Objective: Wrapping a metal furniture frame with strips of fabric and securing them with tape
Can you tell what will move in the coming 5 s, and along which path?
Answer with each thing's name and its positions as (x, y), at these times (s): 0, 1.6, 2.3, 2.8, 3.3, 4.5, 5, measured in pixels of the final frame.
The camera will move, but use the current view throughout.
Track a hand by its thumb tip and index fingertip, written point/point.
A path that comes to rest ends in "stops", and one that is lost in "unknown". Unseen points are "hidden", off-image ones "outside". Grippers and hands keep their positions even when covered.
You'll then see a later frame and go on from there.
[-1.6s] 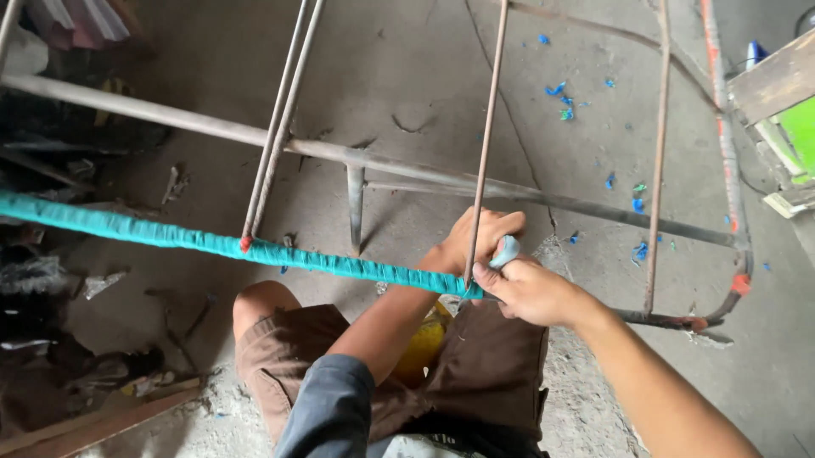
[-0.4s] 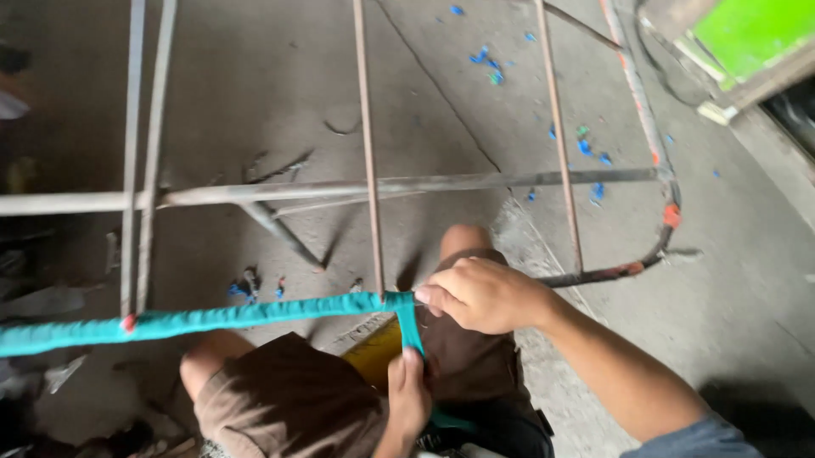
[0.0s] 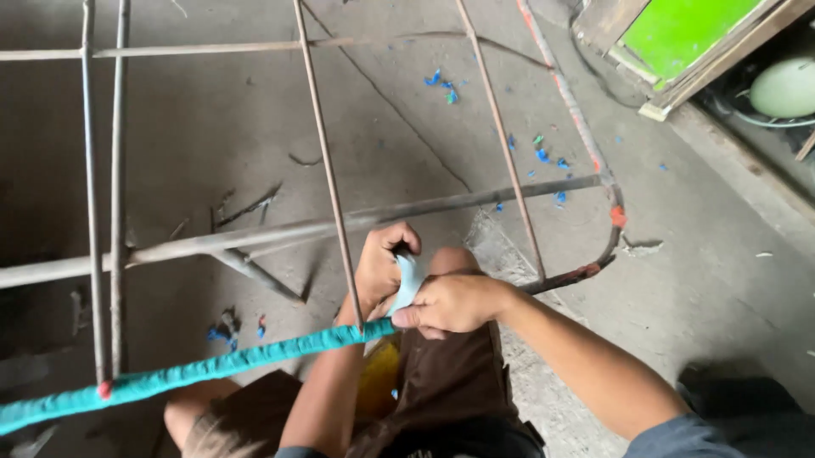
metal furniture frame: (339, 223) (312, 277) (319, 268) (339, 316) (313, 280) (313, 280) (318, 295)
teal fabric strip: (406, 280) (357, 388) (363, 386) (375, 402) (376, 384) (379, 331) (380, 392)
yellow stool: (378, 375) (378, 375) (377, 339) (354, 418) (371, 445) stops
left hand: (425, 254)/(415, 250) outside (394, 361)/(374, 357) (399, 411)/(396, 395) (376, 454)/(346, 427) (382, 314)/(373, 337) (385, 448)/(358, 423)
right hand: (385, 316)/(432, 336) (373, 408)/(391, 411) (366, 393)/(348, 386) (395, 427)/(400, 416) (379, 396)/(393, 403) (362, 376)/(393, 404) (386, 399)/(404, 415)

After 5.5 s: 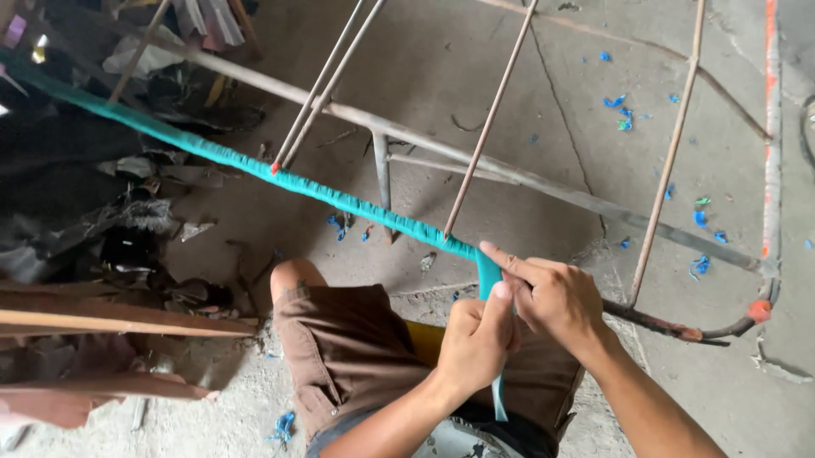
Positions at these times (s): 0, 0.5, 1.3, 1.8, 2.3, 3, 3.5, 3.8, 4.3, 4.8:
teal fabric strip: (490, 286) (486, 289) (509, 255) (543, 334) (502, 292) (517, 248) (534, 243) (516, 274) (501, 303) (494, 304)
left hand: (504, 284)/(503, 353) (482, 294)/(476, 333) (439, 254)/(440, 263) (534, 297)/(503, 312) (529, 296)/(520, 337) (524, 259)/(497, 270) (471, 263)/(470, 258) (491, 263)/(519, 307) (498, 329)/(479, 357) (499, 317)/(498, 338)
right hand: (508, 276)/(487, 244) (504, 275)/(506, 268) (500, 269)/(510, 297) (533, 299)/(507, 247) (512, 287)/(498, 250) (510, 251)/(527, 300) (520, 268)/(526, 294) (531, 294)/(531, 309) (528, 286)/(524, 267) (529, 294)/(531, 280)

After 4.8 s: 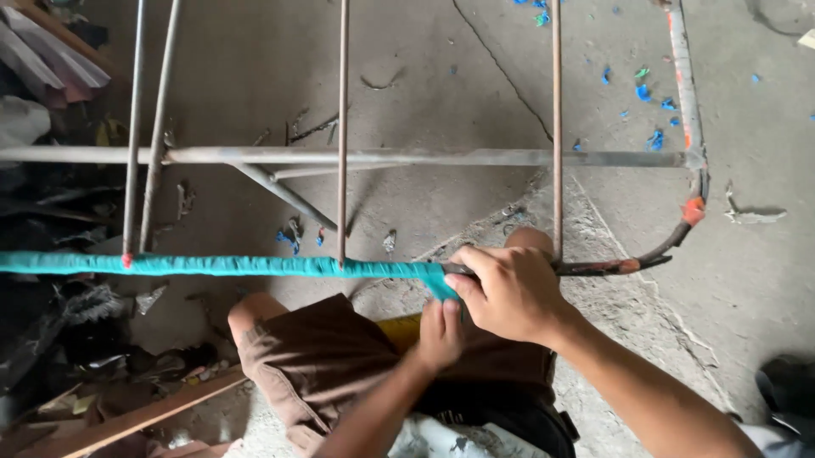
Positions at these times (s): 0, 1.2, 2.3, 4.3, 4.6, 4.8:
teal fabric strip: (439, 286) (452, 279) (456, 237) hidden hidden hidden
left hand: (447, 299)/(455, 317) (457, 276)/(465, 307) (454, 244)/(430, 224) outside outside unknown
right hand: (453, 282)/(453, 263) (484, 265)/(461, 275) (441, 249)/(471, 287) unknown

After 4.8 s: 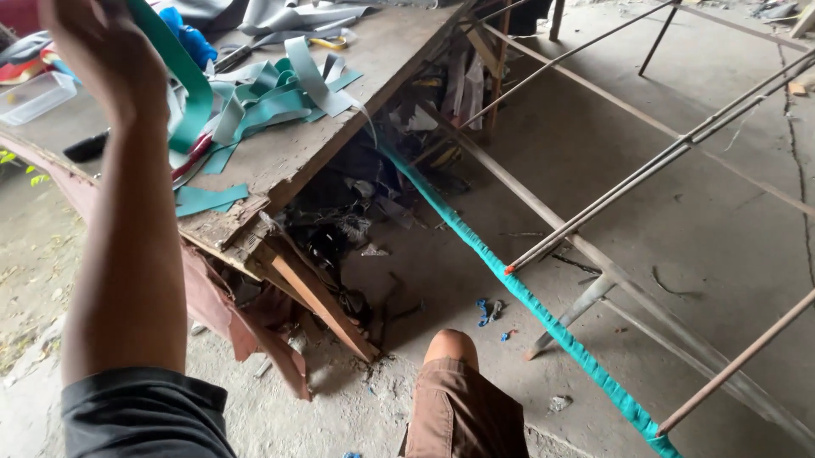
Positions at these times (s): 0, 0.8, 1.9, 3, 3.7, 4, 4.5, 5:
metal furniture frame: hidden (733, 379) (724, 371) (713, 366) (722, 373) (723, 373) (722, 367) (717, 372)
teal fabric strip: (189, 83) outside outside outside outside outside outside outside

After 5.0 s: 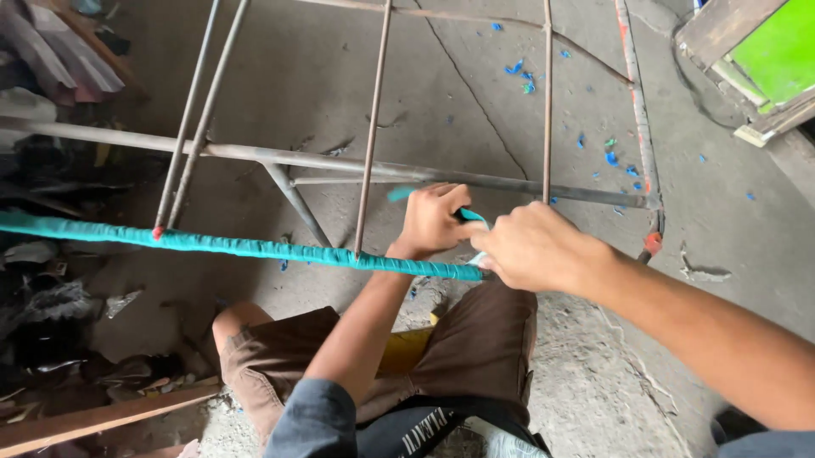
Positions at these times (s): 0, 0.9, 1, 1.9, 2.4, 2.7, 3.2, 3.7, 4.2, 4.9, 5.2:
metal furniture frame: (368, 168) (376, 161) (367, 165) (359, 162) (356, 168) (359, 166) (363, 163) (364, 165) (368, 163) (353, 159) (362, 163)
teal fabric strip: (472, 220) (477, 362) (481, 251) (484, 297) (475, 267) (523, 244) (505, 275) (526, 282) (501, 282) (503, 301) (477, 318)
left hand: (492, 228)/(461, 211) (480, 280)/(472, 300) (486, 246)/(478, 260) (493, 305)/(507, 328) (477, 267)/(475, 267) (524, 229)/(521, 217) (493, 305)/(491, 297) (516, 316)/(517, 314) (501, 282)/(497, 273) (510, 311)/(527, 361) (483, 285)/(483, 287)
right hand: (488, 265)/(489, 254) (487, 283)/(470, 241) (482, 285)/(465, 236) (492, 393)/(504, 387) (507, 285)/(513, 274) (508, 279)/(510, 268) (513, 281)/(506, 268) (519, 287)/(500, 261) (528, 274)/(503, 255) (503, 278)/(505, 252) (513, 281)/(516, 256)

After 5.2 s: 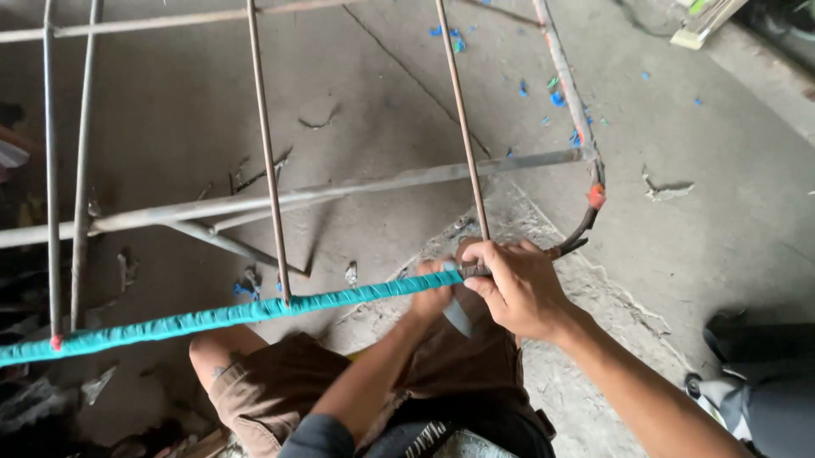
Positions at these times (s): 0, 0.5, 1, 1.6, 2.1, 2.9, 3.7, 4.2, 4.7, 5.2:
metal furniture frame: (274, 198) (265, 198) (263, 195) (438, 159) (264, 190) (268, 195) (280, 190) (266, 195) (235, 242) (206, 268)
teal fabric strip: (455, 309) (447, 239) (459, 286) (422, 234) (456, 251) (471, 272) (433, 306) (447, 294) (415, 360) (390, 395)
left hand: (452, 275)/(452, 276) (437, 238)/(423, 240) (460, 300)/(472, 319) (443, 246)/(433, 229) (432, 258)/(422, 227) (491, 302)/(479, 321) (371, 335)/(373, 320) (12, 347)/outside (8, 370)/outside outside
right hand: (464, 280)/(462, 253) (469, 282)/(464, 278) (485, 360)/(483, 351) (480, 254)/(481, 274) (480, 260)/(476, 253) (503, 274)/(487, 277) (472, 275)/(492, 255) (452, 286)/(466, 260) (405, 376)/(434, 345) (386, 403)/(404, 405)

